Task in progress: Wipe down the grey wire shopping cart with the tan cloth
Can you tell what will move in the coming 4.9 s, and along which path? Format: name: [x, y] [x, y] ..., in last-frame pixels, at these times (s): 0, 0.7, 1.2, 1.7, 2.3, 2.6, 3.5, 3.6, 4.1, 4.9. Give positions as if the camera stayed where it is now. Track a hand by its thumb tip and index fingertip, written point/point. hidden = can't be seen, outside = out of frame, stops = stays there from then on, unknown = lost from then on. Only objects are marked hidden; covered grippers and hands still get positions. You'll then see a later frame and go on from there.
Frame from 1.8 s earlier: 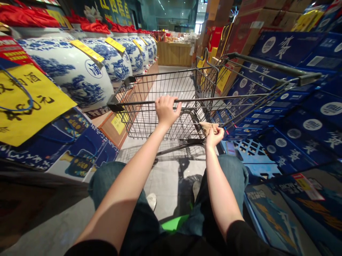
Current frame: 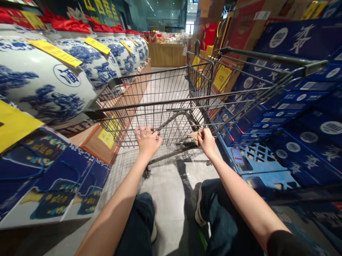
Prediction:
tan cloth: [195, 137] [201, 118] [192, 122] [190, 123] [193, 122] [181, 130] [187, 129] [187, 129] [187, 129] [180, 131]
left hand: [159, 136]/[159, 135] [164, 130]/[168, 128] [164, 128]/[168, 118] [161, 129]/[162, 120] [156, 131]/[157, 122] stops
right hand: [199, 133]/[200, 135] [199, 121]/[200, 120] [196, 120]/[197, 118] [194, 122]/[193, 120] [199, 119]/[198, 118] [188, 129]/[188, 128] [190, 125]/[187, 121] [190, 126]/[187, 122] [190, 126]/[187, 122] [185, 128]/[183, 128]

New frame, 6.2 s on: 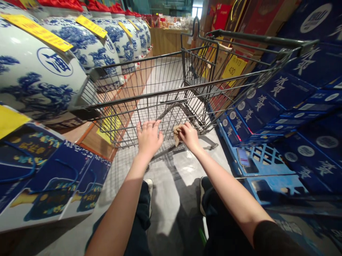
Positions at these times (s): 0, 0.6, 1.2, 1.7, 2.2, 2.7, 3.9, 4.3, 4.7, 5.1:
tan cloth: [177, 134] [177, 128] [174, 135] [176, 134] [181, 128] [182, 129] [171, 132] [166, 136] stops
right hand: [181, 130]/[179, 130] [181, 126]/[178, 124] [179, 130]/[176, 129] [180, 129]/[177, 129] [184, 126]/[182, 125] [185, 125]/[182, 125] [174, 138]/[168, 129] [171, 135]/[164, 133] [170, 134]/[164, 132] [170, 138]/[165, 134]

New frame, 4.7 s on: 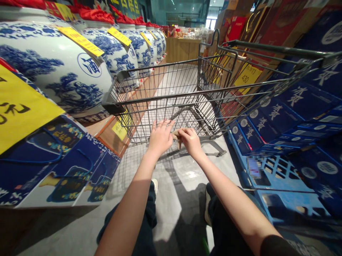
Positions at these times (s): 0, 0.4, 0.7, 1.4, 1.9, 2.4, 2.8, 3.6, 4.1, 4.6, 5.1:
tan cloth: [178, 137] [177, 137] [179, 136] [167, 131] [172, 130] [169, 140] [166, 144] [173, 140] [167, 141] [178, 129] [174, 133]
left hand: [170, 133]/[174, 121] [169, 132]/[174, 121] [157, 135]/[164, 131] [150, 143]/[153, 133] [152, 144]/[155, 136] [158, 143]/[156, 139] [162, 143]/[157, 139] [164, 144]/[157, 139] [163, 147]/[157, 139] [159, 143]/[157, 135] [157, 145]/[157, 137]
right hand: [182, 135]/[176, 132] [181, 138]/[176, 135] [185, 135]/[178, 132] [174, 134]/[169, 128] [178, 131]/[173, 128] [177, 136]/[170, 133] [168, 138]/[164, 135] [175, 142]/[173, 137] [164, 145]/[165, 132] [175, 134]/[171, 132] [175, 135]/[169, 135]

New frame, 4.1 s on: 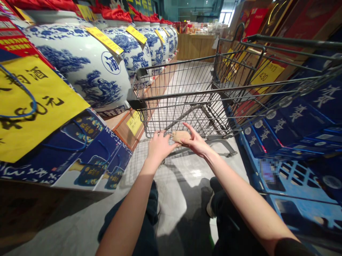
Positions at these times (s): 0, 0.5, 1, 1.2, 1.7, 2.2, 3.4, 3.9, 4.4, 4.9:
tan cloth: [182, 137] [191, 126] [187, 130] [194, 125] [183, 131] [180, 132] [176, 130] [171, 131] [168, 125] [172, 131]
left hand: [176, 143]/[170, 135] [172, 139]/[170, 131] [170, 140]/[170, 133] [170, 141]/[170, 134] [171, 141]/[171, 133] [170, 142]/[171, 136] [172, 132]/[166, 127] [176, 134]/[169, 127] [165, 134]/[171, 125] [167, 137]/[173, 130]
right hand: [180, 140]/[179, 128] [189, 131]/[184, 129] [188, 132]/[182, 131] [191, 130]/[186, 130] [185, 136]/[178, 127] [183, 133]/[177, 132] [177, 136]/[174, 128] [173, 138]/[170, 134] [197, 126]/[194, 116] [196, 127]/[192, 119]

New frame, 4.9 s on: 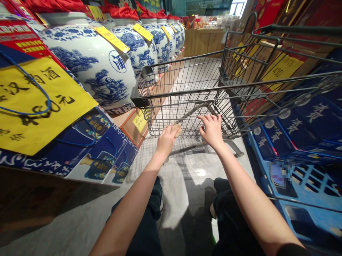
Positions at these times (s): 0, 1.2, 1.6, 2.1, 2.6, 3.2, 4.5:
tan cloth: [176, 130] [166, 128] [166, 129] [156, 127] [159, 132] [150, 126] [144, 125]
left hand: [171, 136]/[177, 129] [162, 133]/[168, 125] [160, 134]/[167, 127] [155, 134]/[160, 127] [155, 135]/[160, 130] [150, 131]/[153, 125] [145, 130]/[145, 123]

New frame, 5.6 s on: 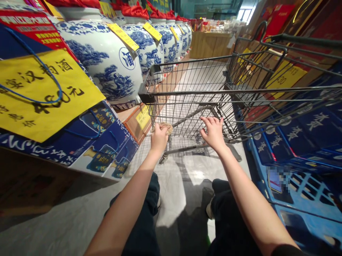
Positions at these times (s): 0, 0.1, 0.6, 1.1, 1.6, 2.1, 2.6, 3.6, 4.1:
tan cloth: [167, 129] [166, 128] [170, 126] [189, 136] [163, 123] [147, 126] [149, 127] [148, 124] [156, 127]
left hand: [164, 133]/[168, 127] [164, 132]/[169, 126] [167, 131]/[172, 124] [184, 138]/[190, 132] [163, 126]/[162, 120] [143, 126]/[144, 119] [141, 123]/[145, 122] [144, 123]/[142, 119] [157, 131]/[156, 124]

